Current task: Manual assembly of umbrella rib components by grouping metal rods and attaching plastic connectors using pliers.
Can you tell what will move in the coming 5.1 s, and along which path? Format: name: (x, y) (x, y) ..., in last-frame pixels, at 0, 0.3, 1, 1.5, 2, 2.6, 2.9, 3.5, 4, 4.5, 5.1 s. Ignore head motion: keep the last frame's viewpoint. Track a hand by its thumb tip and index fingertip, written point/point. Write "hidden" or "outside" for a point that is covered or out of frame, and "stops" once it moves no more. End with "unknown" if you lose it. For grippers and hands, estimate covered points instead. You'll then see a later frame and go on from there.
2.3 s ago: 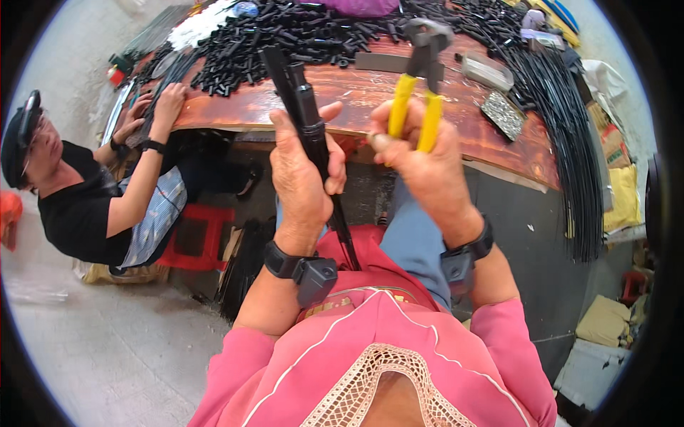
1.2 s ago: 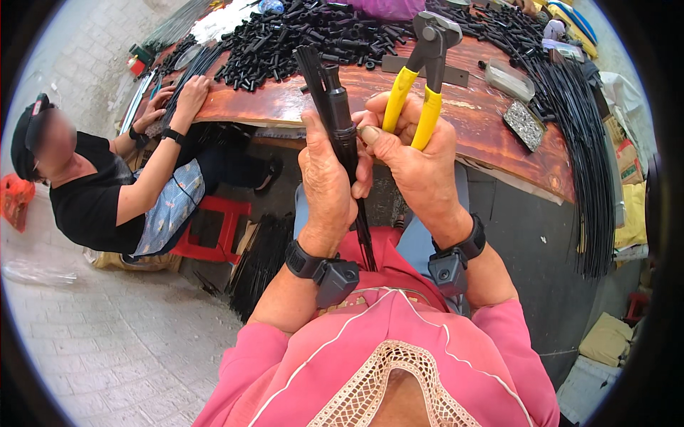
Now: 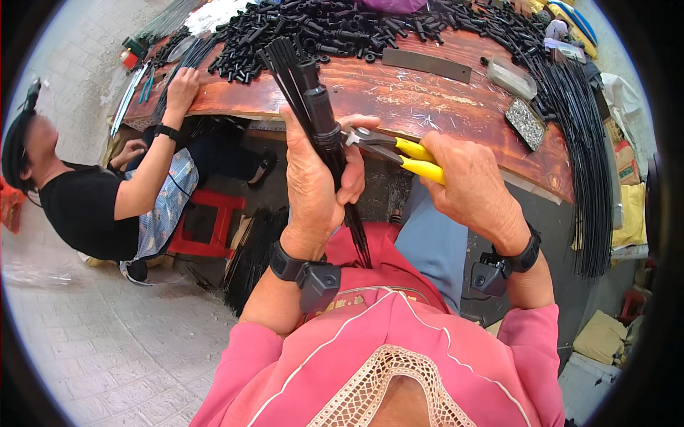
yellow-handled end-cutting pliers: (399, 153) (399, 145) (396, 145) (405, 139) (425, 104) (468, 105) stops
bundle of black umbrella ribs: (332, 155) (336, 153) (334, 153) (335, 153) (321, 155) (221, 180) (189, 202) (228, 193) (234, 189) (395, 206) (365, 153)
left hand: (279, 113)/(377, 124) (284, 109)/(371, 117) (284, 106)/(368, 114) (280, 104)/(378, 116) (260, 108)/(344, 95) (128, 113)/(162, 79) (93, 160)/(127, 114) (139, 136)/(178, 98) (116, 179)/(139, 146) (279, 159)/(321, 155) (371, 87)/(351, 54)
right hand: (419, 174)/(429, 158) (435, 169)/(422, 124) (435, 157)/(438, 141) (444, 149)/(449, 138) (432, 125)/(451, 111) (609, 235)/(599, 216) (580, 265)/(556, 246) (504, 244)/(476, 207) (413, 256)/(391, 245) (363, 223)/(356, 198) (354, 222)/(369, 218)

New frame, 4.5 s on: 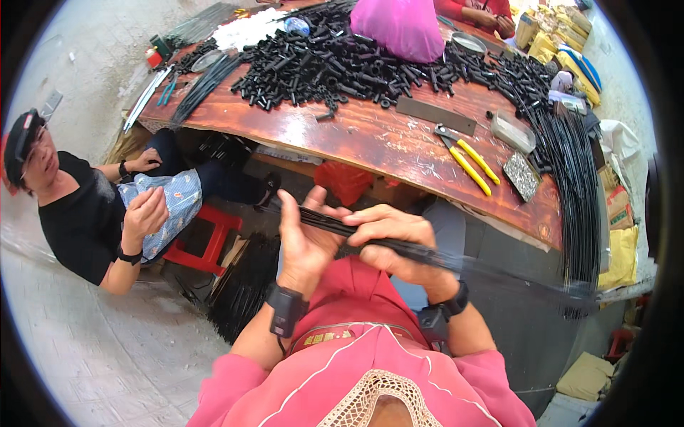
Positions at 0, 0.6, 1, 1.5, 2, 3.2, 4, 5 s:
bundle of black umbrella ribs: (390, 244) (368, 194) (382, 181) (386, 177) (392, 171) (379, 175) (377, 164) (394, 160)
left hand: (286, 190)/(326, 191) (382, 137)/(366, 101) (401, 146)/(398, 120) (369, 65)/(394, 99) (381, 68)/(397, 96) (359, 70)/(366, 78) (361, 76)/(361, 74) (332, 115)/(323, 107)
right hand: (360, 258)/(356, 235) (350, 257)/(364, 254) (386, 108)/(385, 110) (410, 103)/(407, 99) (425, 77)/(423, 71) (372, 99)/(374, 104) (372, 95)/(392, 121) (405, 88)/(395, 94)

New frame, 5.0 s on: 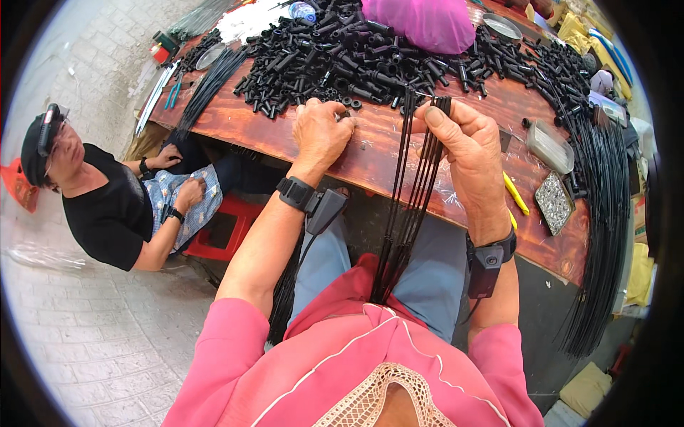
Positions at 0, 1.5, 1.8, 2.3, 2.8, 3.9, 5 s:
bundle of black umbrella ribs: (409, 203) (375, 257) (376, 249) (376, 252) (375, 257) (351, 311) (385, 260)
short black plastic connector cap: (342, 114) hidden hidden (375, 120) (367, 124) (338, 215) (417, 132)
left hand: (349, 121)/(339, 110) (348, 89)/(356, 86) (351, 87)/(357, 90) (356, 90)/(374, 96) (353, 139)/(375, 104) (299, 246)/(373, 201) (391, 145)/(393, 148)
right hand: (429, 112)/(417, 115) (365, 162)/(375, 175) (365, 155)/(385, 177) (362, 163)/(375, 175) (359, 176)/(367, 168) (347, 245)/(369, 248) (408, 174)/(418, 196)

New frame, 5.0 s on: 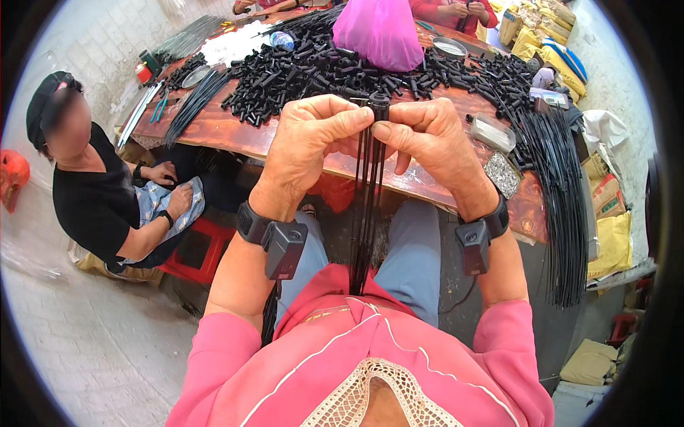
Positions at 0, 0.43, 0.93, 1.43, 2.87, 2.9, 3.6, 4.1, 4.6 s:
yellow-handled end-cutting pliers: (455, 159) (455, 159) (455, 159) (455, 159) (433, 166) (427, 177) (366, 187) (378, 202) (379, 235)
bundle of black umbrella ribs: (367, 197) (371, 194) (338, 158) (343, 198) (319, 222) (318, 223) (328, 227) stops
short black plastic connector cap: (378, 102) (380, 106) (338, 60) (338, 140) (292, 188) (293, 187) (314, 188) (316, 207) (322, 218)
left hand: (363, 110)/(364, 116) (380, 121)/(393, 105) (355, 73)/(346, 61) (311, 139)/(362, 167) (262, 182)/(317, 193) (259, 180)/(317, 190) (281, 166)/(344, 168) (347, 239)/(346, 181) (356, 248)/(358, 192)
right hand: (375, 128)/(384, 147) (385, 132)/(364, 152) (334, 187)/(327, 179) (343, 224)/(340, 215) (433, 182)/(420, 171) (426, 192)/(411, 178) (379, 194)/(366, 152) (377, 232)/(371, 207) (381, 269)/(374, 259)

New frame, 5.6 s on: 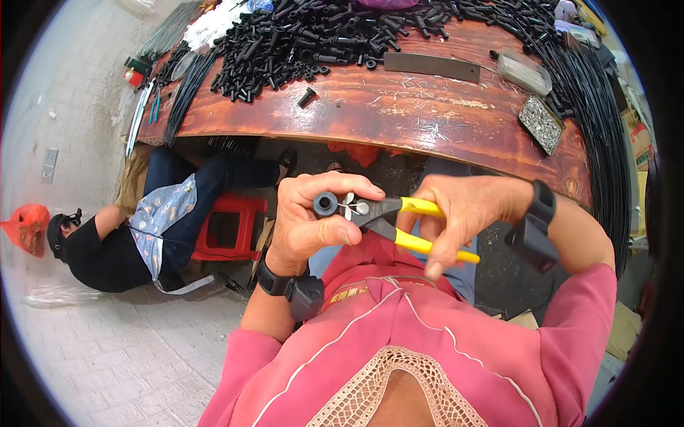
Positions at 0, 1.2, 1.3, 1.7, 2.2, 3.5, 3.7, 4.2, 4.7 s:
yellow-handled end-cutting pliers: (402, 221) (388, 179) (393, 181) (546, 103) (532, 103) (399, 106) (396, 103) (397, 103) (406, 108)
bundle of black umbrella ribs: (329, 212) (339, 213) (342, 214) (344, 211) (386, 189) (344, 212) stops
short black plastic connector cap: (325, 204) (317, 173) (315, 174) (282, 177) (336, 147) (329, 164) (331, 163) (333, 162) (336, 159)
left hand: (365, 241)/(372, 187) (266, 146)/(352, 141) (267, 150)/(354, 137) (233, 161)/(314, 168) (308, 146)/(360, 161) (297, 164)/(353, 126) (302, 167)/(355, 123) (306, 162)/(354, 121) (318, 158)/(360, 122)
right hand: (439, 283)/(430, 266) (394, 183)/(411, 172) (397, 194)/(413, 185) (544, 127)/(545, 117) (545, 121)/(543, 116) (356, 155)/(352, 140) (353, 158)/(351, 137) (352, 152)/(352, 134) (355, 149)/(358, 135)

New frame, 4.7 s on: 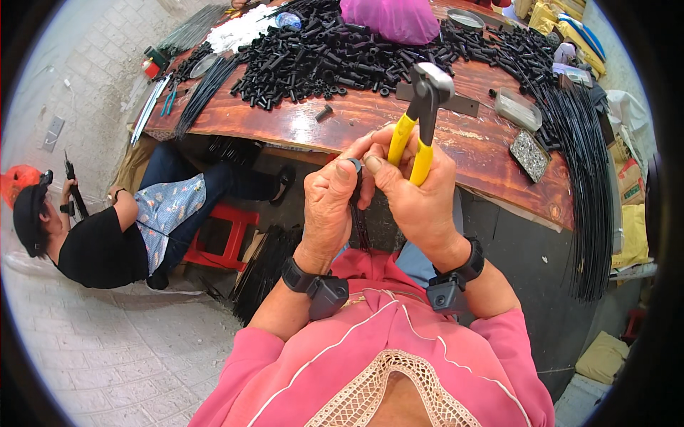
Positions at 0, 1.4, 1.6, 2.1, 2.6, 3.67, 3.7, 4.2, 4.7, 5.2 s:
yellow-handled end-cutting pliers: (417, 128) (429, 168) (421, 160) (408, 180) (394, 181) (387, 184) (386, 183) (469, 151) (489, 142) (478, 148)
bundle of black umbrella ribs: (357, 210) (365, 212) (362, 215) (350, 214) (352, 218) (335, 224) (335, 223) (230, 189) (199, 262) (272, 273)
short black plastic connector cap: (354, 165) (363, 167) (353, 169) (330, 175) (332, 175) (317, 186) (317, 185) (144, 175) (170, 231) hidden
left hand: (343, 160)/(375, 138) (347, 162)/(380, 133) (350, 160)/(384, 129) (298, 145)/(370, 137) (307, 144)/(375, 147) (282, 153)/(363, 158) (283, 152)/(364, 158) (114, 172)/(164, 124) (146, 222)/(188, 222) (255, 238)/(271, 257)
right hand: (371, 159)/(376, 147) (379, 165)/(385, 151) (370, 176)/(377, 154) (406, 191)/(415, 171) (417, 189)/(412, 163) (414, 188)/(418, 175) (415, 184)/(419, 173) (459, 168)/(483, 158) (485, 138)/(493, 123) (473, 171)/(476, 168)

